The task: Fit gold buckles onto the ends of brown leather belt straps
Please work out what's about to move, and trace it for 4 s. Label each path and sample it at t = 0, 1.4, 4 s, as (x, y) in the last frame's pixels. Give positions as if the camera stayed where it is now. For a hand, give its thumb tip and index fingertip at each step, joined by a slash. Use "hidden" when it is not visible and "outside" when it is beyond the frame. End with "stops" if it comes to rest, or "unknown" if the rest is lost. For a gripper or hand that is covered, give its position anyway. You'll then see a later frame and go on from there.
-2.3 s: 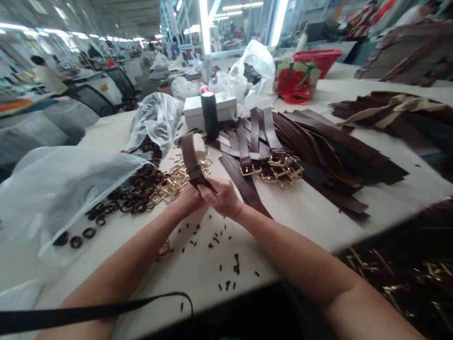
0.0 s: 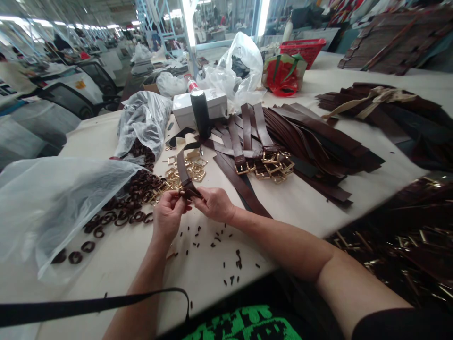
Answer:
brown leather belt strap: (181, 161) (185, 162) (202, 140)
left hand: (187, 196)/(182, 196) (194, 202)/(193, 199) (201, 199)/(191, 187)
right hand: (190, 198)/(195, 200) (190, 199)/(192, 200) (212, 159)/(210, 148)

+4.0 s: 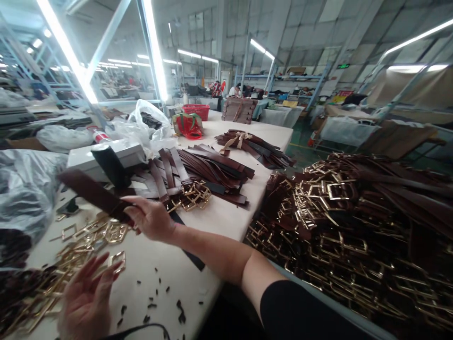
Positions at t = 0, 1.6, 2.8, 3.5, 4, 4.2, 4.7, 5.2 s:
brown leather belt strap: (103, 196) (161, 246) (120, 257) (174, 251) (160, 248) (160, 247) (171, 246) (173, 250)
left hand: (113, 266)/(97, 257) (91, 272)/(90, 271) outside (118, 293)/(121, 282) (76, 294)/(91, 284) (77, 293)/(93, 283) (96, 290)/(86, 279) (108, 292)/(116, 289)
right hand: (120, 211)/(118, 201) (157, 246)/(156, 245) (153, 291)/(154, 286) (120, 303)/(120, 282) (96, 296)/(95, 270) (96, 296)/(95, 273) (105, 291)/(115, 280) (113, 288)/(118, 283)

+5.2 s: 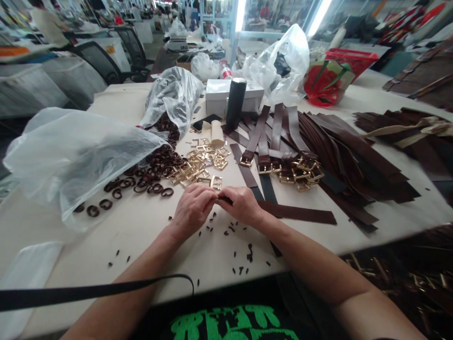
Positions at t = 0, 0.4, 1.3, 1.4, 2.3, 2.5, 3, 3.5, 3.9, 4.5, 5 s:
brown leather belt strap: (269, 210) (279, 208) (275, 208) (274, 209) (267, 204) (269, 205) (270, 210) (271, 209) (265, 205) (280, 209) (281, 209)
small brown leather loop: (167, 193) (169, 193) (202, 187) (199, 189) (201, 191) (204, 188) (212, 193) (212, 193) hidden hidden hidden
left hand: (218, 200)/(221, 202) (175, 188)/(173, 192) (206, 188)/(201, 183) (204, 189)/(203, 183) (209, 187)/(203, 186) (209, 188)/(204, 184) (217, 194)/(212, 189) (216, 193)/(213, 192) (211, 188)/(205, 186) (193, 183)/(188, 182) (220, 189)/(218, 188)
right hand: (215, 198)/(217, 198) (227, 183)/(231, 185) (222, 186)/(225, 185) (221, 187)/(223, 186) (213, 197)/(219, 198) (217, 192)/(222, 193) (215, 197)/(218, 192) (209, 200)/(214, 188) (213, 197)/(216, 186) (234, 176)/(234, 178) (235, 174)/(235, 174)

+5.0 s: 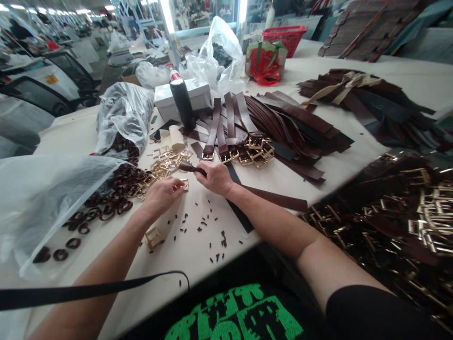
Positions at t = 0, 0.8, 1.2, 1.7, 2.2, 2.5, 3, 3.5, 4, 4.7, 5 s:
brown leather belt strap: (245, 190) (245, 189) (244, 189) (238, 190) (231, 191) (230, 191) (230, 192) (229, 190) (231, 189) (229, 194) (230, 195)
gold belt buckle: (183, 185) (183, 183) (178, 187) (169, 193) (163, 199) (161, 197) (161, 196) (162, 192) (171, 194) (180, 187) (184, 187)
left hand: (186, 189)/(186, 189) (185, 189)/(189, 183) (184, 191)/(177, 187) (167, 187)/(164, 188) (161, 193)/(159, 192) (157, 192)/(161, 187) (158, 192)/(163, 187) (151, 185)/(168, 181) (174, 190)/(172, 181) (191, 199)/(184, 177) (181, 197)/(163, 175)
right hand: (195, 171)/(198, 172) (196, 170)/(197, 170) (195, 171)/(196, 170) (190, 181)/(190, 179) (184, 192)/(186, 190) (183, 195)/(185, 192) (184, 195)/(185, 192) (181, 195)/(186, 192) (183, 196)/(187, 193) (183, 192)/(184, 188) (183, 191)/(183, 184)

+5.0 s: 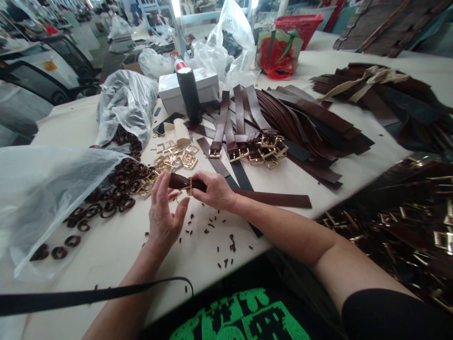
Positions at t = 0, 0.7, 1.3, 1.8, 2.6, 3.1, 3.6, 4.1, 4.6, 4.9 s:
gold belt buckle: (190, 186) (187, 194) stops
left hand: (189, 198)/(169, 173) (185, 195)/(182, 191) stops
right hand: (190, 190)/(190, 183) (189, 196)/(188, 190) stops

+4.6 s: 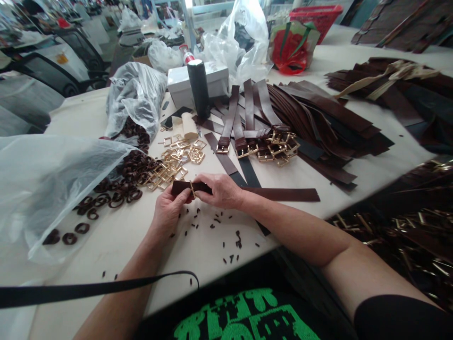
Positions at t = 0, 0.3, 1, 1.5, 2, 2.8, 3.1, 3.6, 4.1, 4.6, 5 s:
left hand: (191, 189)/(188, 188) (191, 189)/(188, 188) (193, 190)/(188, 186) (187, 188)/(179, 179) (188, 189)/(175, 175) (187, 191)/(179, 176) (181, 187)/(175, 175) (192, 193)/(188, 185) (191, 192)/(189, 187) (190, 191)/(188, 190) (189, 190)/(185, 191)

